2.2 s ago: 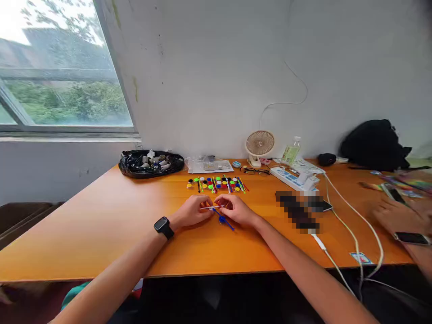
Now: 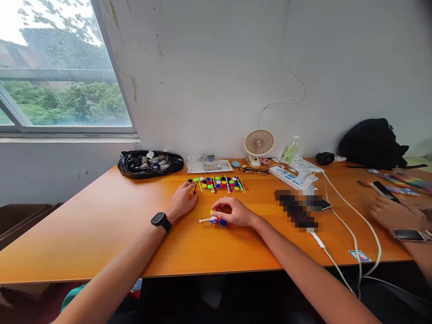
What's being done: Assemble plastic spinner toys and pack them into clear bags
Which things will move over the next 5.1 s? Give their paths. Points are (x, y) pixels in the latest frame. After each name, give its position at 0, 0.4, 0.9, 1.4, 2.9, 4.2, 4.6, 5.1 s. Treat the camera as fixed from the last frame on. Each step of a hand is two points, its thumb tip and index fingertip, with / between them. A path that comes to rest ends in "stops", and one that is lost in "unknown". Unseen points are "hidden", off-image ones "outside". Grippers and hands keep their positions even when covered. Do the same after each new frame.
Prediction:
yellow round spinner base: (213, 212) (213, 213) (213, 213) (213, 213) (213, 213) (211, 204) (211, 200) (212, 196)
yellow plastic arrow: hidden (202, 193) (211, 197) hidden hidden (221, 187) (221, 186) (214, 197)
black plastic arrow: (195, 189) (193, 189) (190, 189) (187, 190) stops
left hand: (197, 194)/(198, 191) (199, 195)/(203, 194) (211, 199)/(211, 198) (193, 190)/(194, 185) (204, 197)/(210, 196) (212, 202)/(215, 201) (214, 201)/(213, 199) (216, 201)/(216, 195)
right hand: (213, 214)/(212, 212) (219, 198)/(216, 199) (216, 202)/(214, 201) (217, 199)/(217, 202) (217, 201)/(214, 196) (225, 183)/(224, 188) (228, 184)/(226, 184) (219, 195)/(217, 196)

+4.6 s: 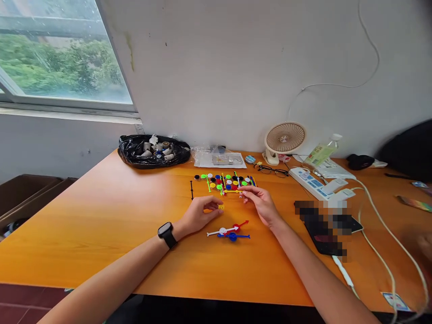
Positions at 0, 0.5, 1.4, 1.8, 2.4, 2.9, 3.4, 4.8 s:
white arrow spinner: (223, 231) (223, 231) (223, 231) (223, 231) (223, 231) (223, 231) (223, 231) (237, 216)
blue arrow spinner: (232, 237) (232, 237) (232, 237) (232, 237) (232, 237) (232, 237) (232, 237) (243, 221)
yellow plastic arrow: (233, 192) (224, 205) (226, 204) (223, 208) (221, 203) (224, 201) (225, 204) hidden
left hand: (225, 211)/(223, 206) (226, 212)/(226, 202) (225, 207)/(229, 205) (222, 205)/(225, 203) (221, 202)/(221, 199) (222, 205)/(221, 200) (225, 210)/(225, 205) (198, 190)/(197, 176)
right hand: (243, 191)/(239, 190) (230, 204)/(228, 203) (229, 204)/(227, 205) (230, 202)/(227, 204) (246, 192)/(241, 207) (232, 201)/(227, 197) (228, 206)/(226, 205) (244, 221)/(244, 221)

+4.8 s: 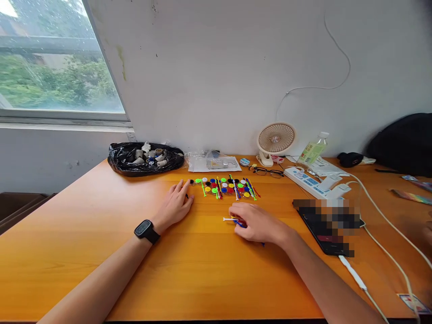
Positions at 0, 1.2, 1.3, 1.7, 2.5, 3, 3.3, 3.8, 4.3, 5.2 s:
white arrow spinner: (234, 220) (278, 211) stops
blue arrow spinner: (241, 224) (276, 218) stops
black plastic arrow: (188, 194) (194, 220) (195, 220) (196, 221) (194, 234) (194, 234) (194, 234) (200, 231) (213, 213) (213, 219)
black round spinner base: (192, 182) (191, 201) (192, 201) (192, 202) (211, 210) (213, 217) (214, 221) stops
left hand: (192, 195)/(190, 181) (200, 200)/(202, 201) (201, 200)/(202, 201) (201, 201)/(202, 201) (206, 204)/(210, 198) (198, 195)/(198, 184) (207, 208)/(203, 212) (202, 233)/(200, 231) (213, 215)/(216, 213) (213, 221)/(216, 222)
right hand: (241, 225)/(242, 223) (290, 211)/(302, 193) (304, 221)/(330, 203) (322, 235)/(353, 220) (219, 222)/(211, 210) (205, 234)/(204, 234) (213, 231)/(210, 223) (221, 223)/(219, 218) (218, 215)/(215, 214) (219, 218)/(221, 219)

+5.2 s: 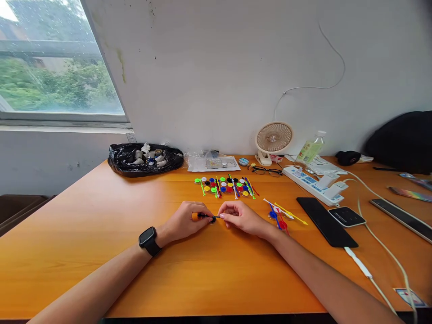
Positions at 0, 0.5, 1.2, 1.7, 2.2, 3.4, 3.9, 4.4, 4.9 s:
black plastic arrow: (212, 217) (213, 219) (215, 218) (219, 218) (218, 220) (218, 220) (217, 221) (226, 221) (238, 217)
black round spinner base: (213, 221) (212, 220) (213, 219) (218, 218) (218, 220) (218, 220) (217, 220) (228, 218) (237, 218)
green plastic arrow: (203, 188) (203, 188) (203, 188) (203, 188) (203, 188) (203, 188) (201, 188) (199, 194) (196, 194)
left hand: (212, 219)/(215, 220) (214, 225)/(213, 224) (215, 223)/(212, 223) (221, 225)/(222, 217) (213, 221)/(217, 195) (204, 205)/(205, 188) (203, 205)/(207, 194) (196, 197)/(197, 197) (191, 195)/(192, 196)
right hand: (218, 216)/(220, 217) (219, 218)/(219, 219) (267, 179)/(277, 172) (251, 182)/(251, 180) (225, 206)/(225, 206) (226, 205)/(230, 212) (225, 210)/(224, 212) (232, 221)/(227, 223) (234, 213)/(235, 221)

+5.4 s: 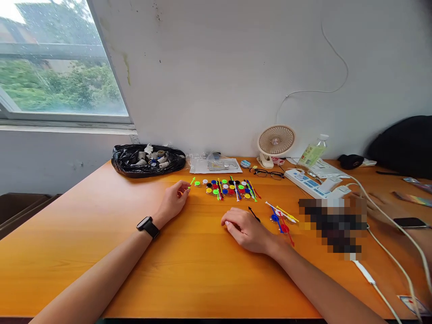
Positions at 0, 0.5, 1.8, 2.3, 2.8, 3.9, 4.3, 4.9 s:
black round spinner base: (248, 221) (257, 221) stops
green plastic arrow: (191, 184) (191, 185) (191, 192) (200, 185) (199, 188) (222, 214) (223, 218) (222, 222)
green round spinner base: (197, 184) (197, 184) (195, 192) (197, 195) (196, 194) (221, 222) stops
left hand: (189, 189)/(191, 187) (190, 190)/(191, 191) (182, 193)/(189, 198) (193, 193)/(199, 195) (190, 195)/(197, 192) (215, 218)/(226, 216) (216, 222)/(227, 221) (216, 224)/(226, 224)
right hand: (229, 223)/(225, 230) (224, 225)/(221, 233) (225, 225)/(223, 232) (224, 222)/(225, 226) (223, 224)/(224, 229) (225, 213)/(223, 220) (226, 220)/(224, 219) (224, 222)/(224, 223)

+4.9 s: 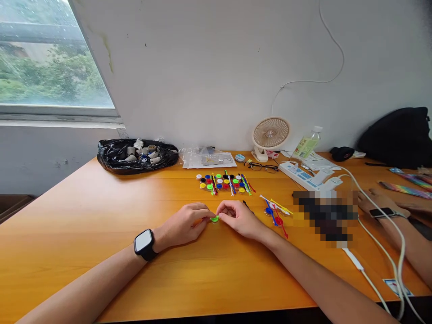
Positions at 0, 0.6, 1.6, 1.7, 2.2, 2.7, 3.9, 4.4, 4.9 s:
white arrow spinner: (273, 205) (273, 205) (273, 205) (273, 205) hidden hidden (211, 254) (219, 247) (219, 247)
blue arrow spinner: (269, 211) (269, 211) (269, 211) (269, 211) (269, 211) (264, 215) (228, 258) stops
red arrow spinner: (279, 221) (279, 221) (279, 221) (279, 221) (279, 221) (279, 221) (279, 221) (263, 227) hidden
yellow plastic arrow: (283, 209) (283, 209) (283, 209) (283, 209) hidden hidden (229, 241) stops
black plastic arrow: (246, 206) (246, 206) (246, 206) (246, 206) (246, 206) (250, 214) (208, 261) stops
black round spinner base: (251, 214) (251, 214) (251, 214) (251, 214) (251, 214) (251, 214) (212, 260) stops
left hand: (209, 219)/(219, 219) (208, 221)/(215, 222) (201, 205)/(209, 197) (202, 204)/(210, 197) (202, 201)/(208, 198) (199, 197)/(202, 195) (199, 197)/(203, 195) (202, 199)/(206, 198) (204, 202)/(206, 200)
right hand: (218, 217)/(217, 218) (216, 214)/(216, 213) (231, 189)/(230, 203) (228, 191)/(229, 203) (251, 188)/(254, 184) (253, 218)/(250, 200) (223, 265)/(209, 246) (260, 234)/(252, 218) (232, 266)/(222, 248)

